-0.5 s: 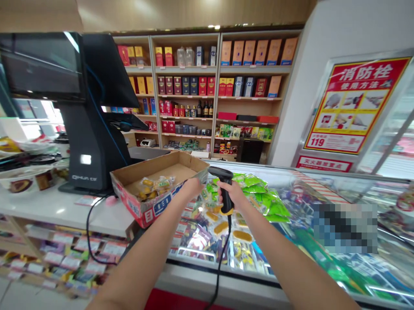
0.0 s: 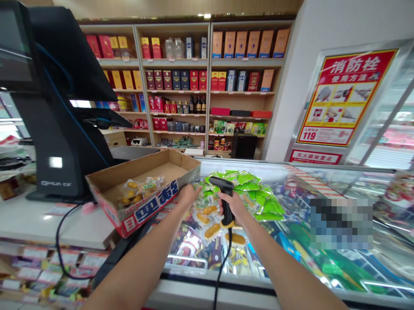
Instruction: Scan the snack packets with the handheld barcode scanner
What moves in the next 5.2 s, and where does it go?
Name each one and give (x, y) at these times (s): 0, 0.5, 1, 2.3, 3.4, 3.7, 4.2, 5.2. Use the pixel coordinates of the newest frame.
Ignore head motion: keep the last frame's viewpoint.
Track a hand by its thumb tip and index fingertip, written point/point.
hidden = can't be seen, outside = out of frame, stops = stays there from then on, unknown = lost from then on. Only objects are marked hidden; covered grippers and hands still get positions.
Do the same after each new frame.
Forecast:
black handheld barcode scanner: (226, 196) (225, 197) (226, 197) (187, 187) (231, 195) (230, 197) (229, 199) (224, 203)
clear-wrapped yellow snack packet: hidden hidden hidden hidden (205, 189) (200, 185) (203, 185) (198, 181)
right hand: (217, 193)/(220, 198) (216, 193)/(218, 197) (216, 194)/(217, 196) (176, 185)/(180, 189) (224, 192)/(224, 193) (222, 195)/(221, 194) (221, 197)/(220, 196) (215, 199)/(216, 200)

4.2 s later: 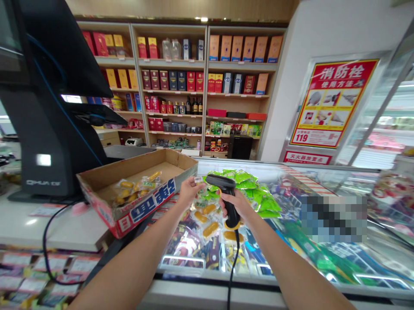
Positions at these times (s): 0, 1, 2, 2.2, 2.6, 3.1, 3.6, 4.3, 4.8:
black handheld barcode scanner: (227, 196) (222, 200) (224, 186) (229, 191) (226, 193) (229, 191) (229, 192) (193, 179) (208, 182)
clear-wrapped yellow snack packet: hidden hidden hidden hidden (197, 192) (193, 177) (194, 176) (154, 156) hidden
left hand: (208, 185)/(201, 181) (200, 182)/(196, 179) (198, 205)/(189, 202) (200, 208)/(194, 206) (203, 192)/(193, 190) (197, 179)/(186, 182) (196, 179)/(186, 182) (153, 159)/(147, 161) (176, 167)/(175, 163)
right hand: (220, 194)/(218, 194) (214, 197)/(214, 198) (214, 182)/(216, 185) (221, 187)/(222, 189) (218, 189)/(219, 191) (222, 186)/(221, 189) (222, 186)/(221, 190) (182, 179)/(187, 184) (200, 180)/(202, 184)

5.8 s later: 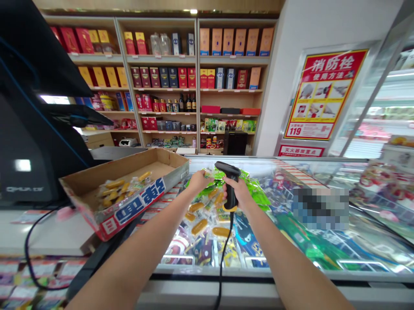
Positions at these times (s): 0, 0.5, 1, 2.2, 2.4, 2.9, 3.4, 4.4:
black handheld barcode scanner: (230, 181) (220, 192) (220, 193) (174, 180) (199, 181) (226, 187) (220, 192) (218, 195)
clear-wrapped yellow snack packet: (208, 176) (191, 181) (193, 182) hidden hidden hidden hidden hidden
clear-wrapped yellow snack packet: (196, 207) (196, 207) (196, 207) (196, 207) (196, 207) (195, 196) (193, 186) (193, 185)
left hand: (214, 181)/(210, 179) (197, 185)/(195, 181) (197, 187)/(196, 184) (143, 168)/(150, 160) (177, 177)/(180, 176) (202, 212)/(201, 202) (198, 187)/(196, 182) (201, 187)/(198, 181)
right hand: (222, 177)/(225, 182) (212, 189)/(211, 190) (211, 191)/(213, 193) (162, 179)/(169, 185) (189, 179)/(194, 183) (218, 183)/(219, 187) (212, 189)/(213, 192) (209, 193)/(211, 196)

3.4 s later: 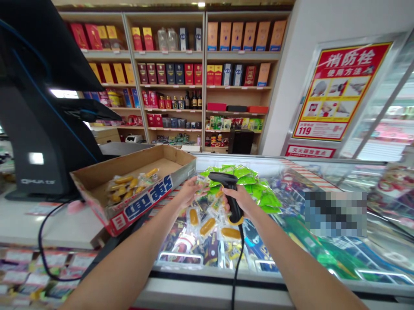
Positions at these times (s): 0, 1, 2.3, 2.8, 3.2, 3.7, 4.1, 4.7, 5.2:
black handheld barcode scanner: (230, 192) (227, 195) (212, 182) (227, 189) (224, 192) (223, 195) (223, 195) (208, 191) (174, 179)
clear-wrapped yellow snack packet: (193, 217) (193, 217) (193, 217) (196, 196) (197, 180) (197, 181) (198, 182) (174, 161) hidden
left hand: (206, 186)/(203, 180) (209, 186)/(205, 180) (195, 205)/(187, 200) (201, 190)/(200, 187) (202, 184)/(200, 177) (204, 184)/(203, 177) (205, 186)/(204, 178) (181, 165)/(181, 159) (138, 162)/(136, 148)
right hand: (221, 189)/(221, 192) (218, 192)/(220, 196) (202, 179)/(206, 184) (218, 185)/(220, 187) (215, 189)/(216, 192) (213, 192)/(217, 197) (213, 192)/(216, 196) (197, 188)/(201, 192) (163, 176)/(170, 182)

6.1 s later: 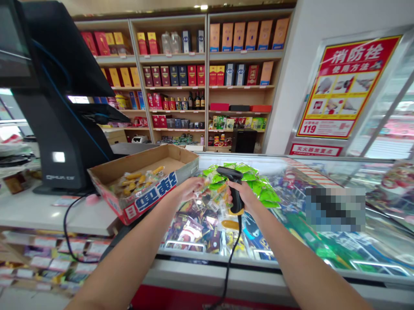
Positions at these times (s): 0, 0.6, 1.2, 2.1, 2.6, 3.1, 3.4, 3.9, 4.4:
black handheld barcode scanner: (234, 186) (231, 190) (229, 191) (211, 179) (182, 175) (259, 195) (248, 197) (232, 182) (233, 189)
clear-wrapped yellow snack packet: (205, 181) (203, 177) (204, 176) (182, 160) hidden hidden hidden hidden hidden
left hand: (207, 184)/(206, 187) (205, 178)/(204, 171) (207, 181)/(207, 175) (186, 161)/(184, 155) (140, 160)/(129, 147) (243, 243)/(250, 216) (228, 215)/(235, 204) (212, 184)/(212, 183) (216, 194)/(213, 188)
right hand: (226, 182)/(227, 185) (223, 186)/(222, 188) (221, 189)/(224, 194) (201, 178)/(204, 181) (171, 173)/(176, 177) (250, 189)/(251, 193) (241, 191)/(241, 194) (226, 178)/(226, 180) (227, 183)/(226, 187)

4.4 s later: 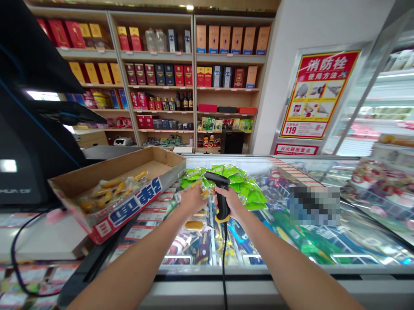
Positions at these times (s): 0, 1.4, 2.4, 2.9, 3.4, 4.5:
black handheld barcode scanner: (221, 193) (219, 195) (209, 189) (165, 182) (218, 183) (211, 196)
clear-wrapped yellow snack packet: (206, 194) (192, 179) (179, 170) hidden hidden hidden
left hand: (204, 199)/(201, 193) (198, 182)/(193, 171) (184, 173)/(180, 163) (127, 161)/(112, 151) (188, 188)/(179, 187) (191, 184)/(190, 180)
right hand: (214, 188)/(214, 191) (210, 194)/(212, 197) (200, 187)/(201, 190) (153, 180)/(161, 188) (209, 180)/(211, 185) (202, 194)/(205, 198)

